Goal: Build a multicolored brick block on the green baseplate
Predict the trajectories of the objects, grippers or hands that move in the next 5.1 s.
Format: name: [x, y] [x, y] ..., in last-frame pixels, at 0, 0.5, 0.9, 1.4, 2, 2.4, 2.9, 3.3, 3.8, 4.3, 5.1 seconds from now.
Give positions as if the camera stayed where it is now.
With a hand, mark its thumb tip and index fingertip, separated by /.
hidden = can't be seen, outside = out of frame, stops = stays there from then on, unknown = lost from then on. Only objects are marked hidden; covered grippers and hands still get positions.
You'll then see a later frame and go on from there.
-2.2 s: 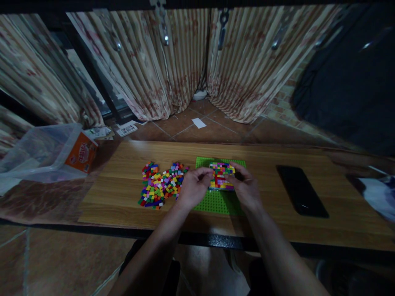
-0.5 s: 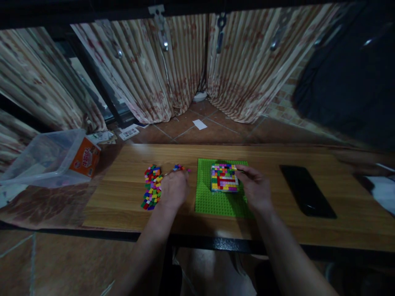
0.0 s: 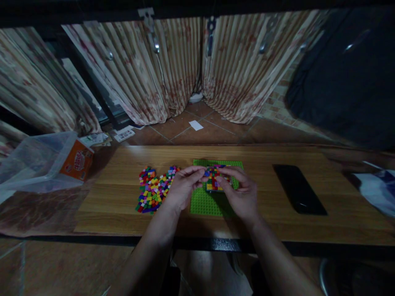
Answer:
small dark blue brick: [207, 174] [227, 172] hidden hidden hidden hidden hidden hidden hidden hidden hidden
small white brick: hidden hidden hidden hidden hidden hidden hidden hidden hidden [202, 172] [220, 175]
small light blue brick: hidden hidden hidden hidden hidden hidden hidden hidden hidden [198, 172] [217, 175]
left hand: [207, 172]/[206, 170] [214, 171]/[212, 174] [209, 171]/[208, 173] [208, 171]/[209, 173] [212, 175]/[212, 175] [211, 176]/[212, 175] [193, 172]/[197, 171] [169, 177]/[178, 171] [174, 180]/[180, 176] [200, 178]/[202, 171] [219, 179]/[221, 175]
right hand: [218, 177]/[217, 172] [231, 173]/[227, 171] [231, 175]/[232, 173] [229, 176]/[229, 173] [228, 173]/[228, 170] [228, 174]/[228, 170] [228, 175]/[229, 172] [229, 173]/[230, 171] [230, 173]/[229, 172] [226, 173]/[223, 170] [223, 178]/[219, 178]

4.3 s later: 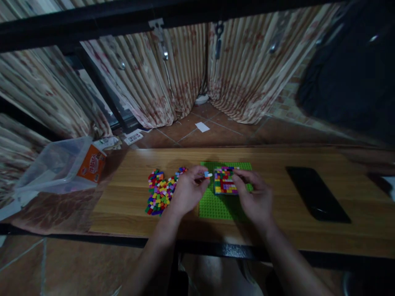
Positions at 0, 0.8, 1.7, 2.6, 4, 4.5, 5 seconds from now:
small white brick: [210, 175] [230, 178] [243, 178] hidden hidden hidden hidden
small light blue brick: [206, 174] [226, 178] [205, 170] [209, 172] [213, 174] [217, 175] [223, 175]
left hand: [209, 181]/[211, 173] [228, 182]/[230, 178] [208, 172]/[206, 168] [211, 175]/[210, 170] [215, 176]/[214, 172] [220, 178]/[219, 172] [227, 179]/[226, 173]
right hand: [235, 176]/[233, 173] [232, 181]/[228, 181] [246, 179]/[242, 179] [243, 175]/[241, 174] [239, 174]/[239, 174] [241, 173]/[239, 174] [228, 183]/[225, 181]

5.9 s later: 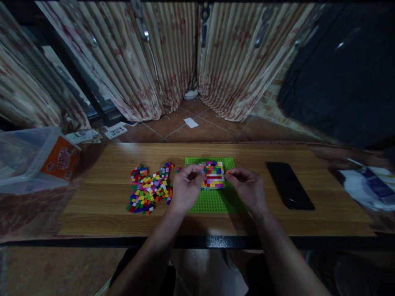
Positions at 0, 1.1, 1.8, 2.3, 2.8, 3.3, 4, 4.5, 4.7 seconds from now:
left hand: [204, 174]/[205, 173] [203, 173]/[206, 170] [205, 174]/[206, 174] [209, 177]/[212, 175] [218, 174]/[222, 175] [217, 175]/[220, 176] [217, 177]/[220, 178] [216, 178]/[221, 176] [197, 169]/[202, 163]

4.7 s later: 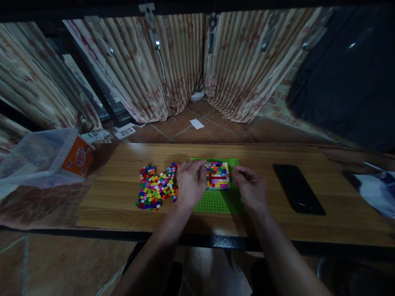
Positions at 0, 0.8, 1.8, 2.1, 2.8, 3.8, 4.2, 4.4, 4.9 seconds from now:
left hand: [203, 169]/[208, 163] [170, 170]/[174, 167] [214, 177]/[218, 178] [216, 176]/[218, 175] [216, 173]/[217, 174] [216, 173]/[218, 177] [218, 176]/[221, 174] [202, 169]/[208, 166] [183, 173]/[186, 174]
right hand: [233, 171]/[233, 169] [232, 172]/[230, 170] [232, 169]/[228, 168] [232, 169]/[228, 168] [224, 174]/[223, 167] [224, 173]/[224, 166] stops

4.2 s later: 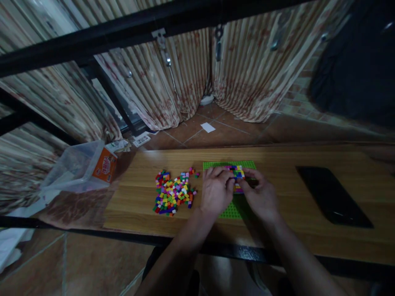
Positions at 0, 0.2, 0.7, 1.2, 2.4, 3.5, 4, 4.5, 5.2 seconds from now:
small magenta brick: hidden hidden hidden [211, 172] [230, 178] [229, 179] [229, 179] [229, 179] hidden
left hand: [233, 180]/[236, 179] [216, 174]/[222, 171] [197, 178]/[199, 178] [212, 174]/[214, 175] [217, 177]/[220, 177] [219, 180]/[224, 179] [221, 182]/[230, 181] [222, 183]/[232, 182] [218, 178]/[224, 178]
right hand: [239, 178]/[240, 171] [239, 177]/[241, 171] [240, 177]/[241, 172] [243, 175]/[240, 172] [232, 182]/[228, 179] [234, 177]/[234, 176] [235, 178]/[234, 175] stops

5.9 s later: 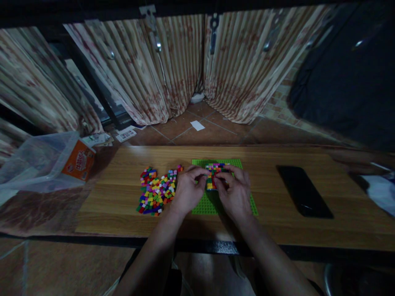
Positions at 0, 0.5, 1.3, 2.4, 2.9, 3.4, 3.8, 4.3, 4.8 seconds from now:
left hand: [205, 176]/[213, 175] [206, 177]/[215, 171] [216, 178]/[221, 170] [217, 178]/[221, 176] [205, 175]/[209, 169] [210, 176]/[211, 170] [210, 174]/[212, 170] [210, 175]/[212, 171] [206, 174]/[212, 171]
right hand: [217, 178]/[214, 177] [216, 177]/[214, 177] [237, 166]/[235, 170] [232, 170]/[229, 171] [217, 176]/[214, 176] [221, 174]/[218, 173] stops

